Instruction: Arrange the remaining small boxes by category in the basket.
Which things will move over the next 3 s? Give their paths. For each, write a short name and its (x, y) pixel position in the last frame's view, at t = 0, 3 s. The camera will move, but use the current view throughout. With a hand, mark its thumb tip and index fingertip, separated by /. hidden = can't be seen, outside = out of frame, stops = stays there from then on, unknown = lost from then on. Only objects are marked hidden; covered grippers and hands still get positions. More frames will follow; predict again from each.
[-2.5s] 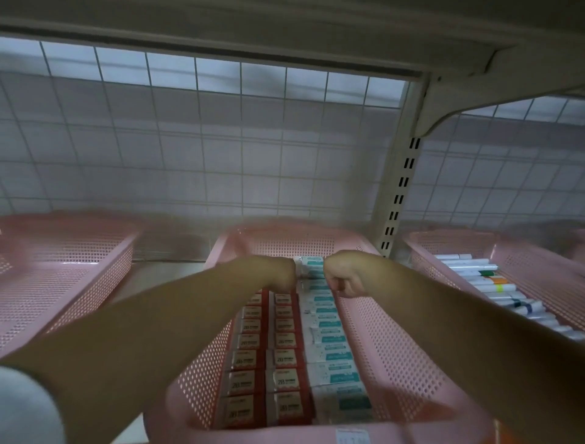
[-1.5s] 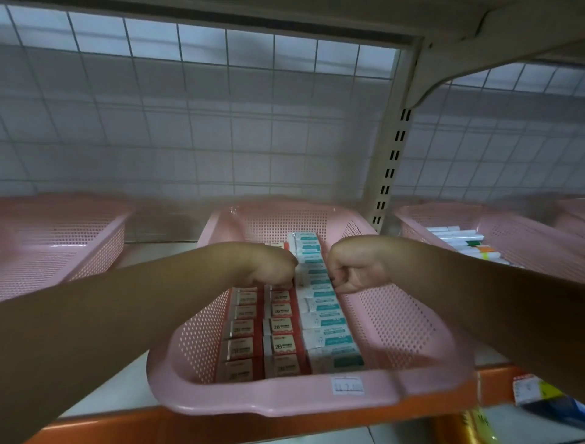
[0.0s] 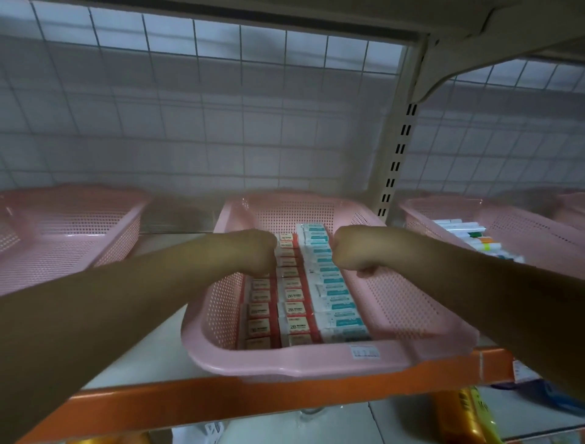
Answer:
right hand: (336, 257)/(339, 261) (374, 299)/(355, 307)

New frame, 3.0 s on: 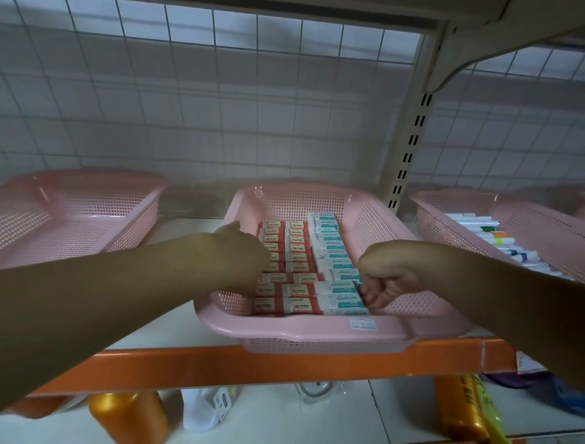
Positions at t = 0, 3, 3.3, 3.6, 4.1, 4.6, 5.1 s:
right hand: (379, 285)/(359, 291) (378, 300)/(378, 308) (356, 288)/(336, 276) (349, 298)/(333, 282) (351, 289)/(339, 285) (356, 281)/(349, 293) (363, 298)/(330, 269)

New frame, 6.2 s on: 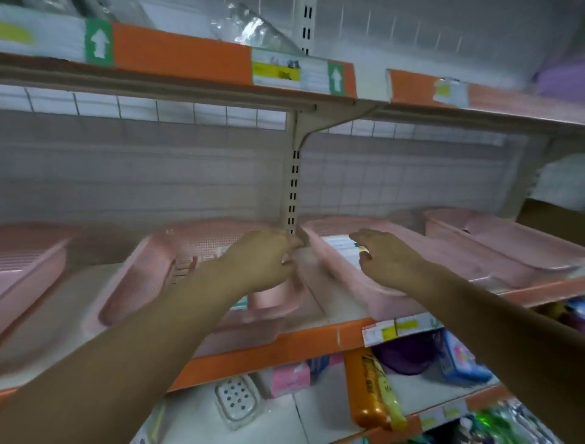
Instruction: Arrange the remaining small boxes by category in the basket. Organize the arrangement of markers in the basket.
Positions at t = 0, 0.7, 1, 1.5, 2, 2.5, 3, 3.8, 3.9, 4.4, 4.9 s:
bunch of white markers: (349, 251) (349, 251) (349, 251) (349, 251) (363, 269) (360, 270) (369, 266) (364, 268) (361, 269) (353, 275) (361, 269)
left hand: (298, 254)/(307, 235) (366, 257)/(358, 245) (358, 254)/(318, 236) (335, 257)/(315, 236) (341, 255)/(327, 236) (339, 254)/(327, 234) (337, 256)/(318, 235) (336, 256)/(314, 233) (336, 256)/(314, 234) (338, 255)/(334, 233) (339, 256)/(320, 234)
right hand: (361, 250)/(348, 230) (433, 253)/(414, 245) (404, 255)/(384, 244) (380, 261)/(364, 255) (373, 266)/(364, 259) (360, 268)/(349, 249) (375, 270)/(357, 253) (363, 276)/(349, 254) (356, 271)/(345, 251) (333, 242)/(330, 231) (371, 263)/(350, 255)

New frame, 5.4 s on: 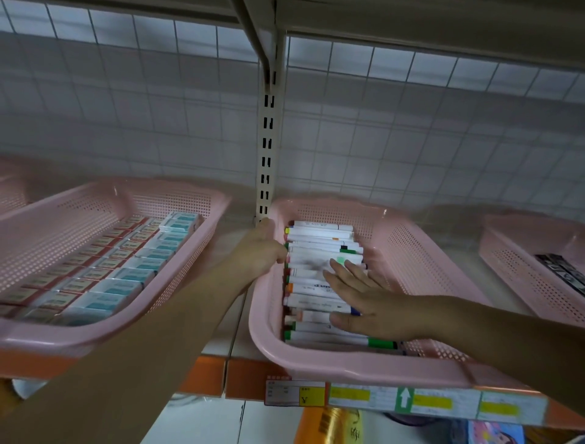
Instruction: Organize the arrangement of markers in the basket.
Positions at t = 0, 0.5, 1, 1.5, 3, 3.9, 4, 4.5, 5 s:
left hand: (284, 256)/(273, 217) (283, 258)/(273, 217) (283, 258)/(280, 224) (284, 258)/(279, 223) (283, 253)/(278, 217) (285, 240)/(277, 223) (284, 240)/(276, 222) (283, 236)/(277, 223) (282, 238)/(280, 235)
right hand: (329, 319)/(321, 269) (322, 327)/(318, 268) (320, 308)/(318, 259) (366, 231)/(337, 258) (337, 204)/(347, 226) (372, 327)/(377, 333) (371, 335)/(372, 338) (384, 345)/(395, 356) (379, 313)/(382, 322)

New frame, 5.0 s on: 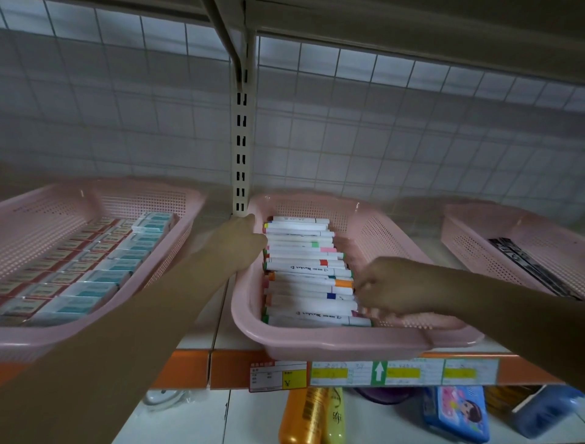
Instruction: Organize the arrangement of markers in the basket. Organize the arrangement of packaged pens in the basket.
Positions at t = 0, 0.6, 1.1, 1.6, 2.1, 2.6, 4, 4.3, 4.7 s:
bunch of white markers: (308, 271) (306, 272) (306, 275) (307, 274) (308, 273) (431, 242) stops
black and white packaged pens: (531, 265) (531, 265) (531, 265) (531, 265) (531, 265) (531, 265) (531, 265) (531, 265) outside
left hand: (260, 233)/(258, 230) (260, 231)/(259, 226) (261, 232)/(258, 217) (259, 230)/(255, 221) (261, 231)/(253, 228) (284, 227)/(289, 194) (538, 267)/(546, 244) (520, 276)/(526, 262) (531, 250)/(515, 250)
right hand: (354, 297)/(356, 306) (275, 299)/(271, 258) (285, 255)/(292, 233) (278, 228)/(290, 209) (278, 282)/(284, 245) (361, 238)/(357, 210) outside (580, 255)/(572, 225) (574, 252)/(559, 225)

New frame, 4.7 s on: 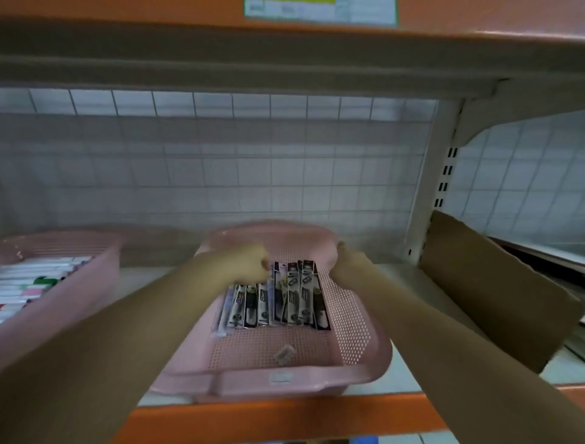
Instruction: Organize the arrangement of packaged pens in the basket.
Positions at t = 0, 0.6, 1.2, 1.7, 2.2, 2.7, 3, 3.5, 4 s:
left hand: (266, 273)/(265, 273) (301, 295)/(292, 297) (308, 283)/(290, 287) (287, 309)/(280, 276) (271, 324)/(271, 282) (254, 317)/(250, 283) (259, 312)/(254, 282) (254, 304)/(250, 274) (293, 300)/(315, 272)

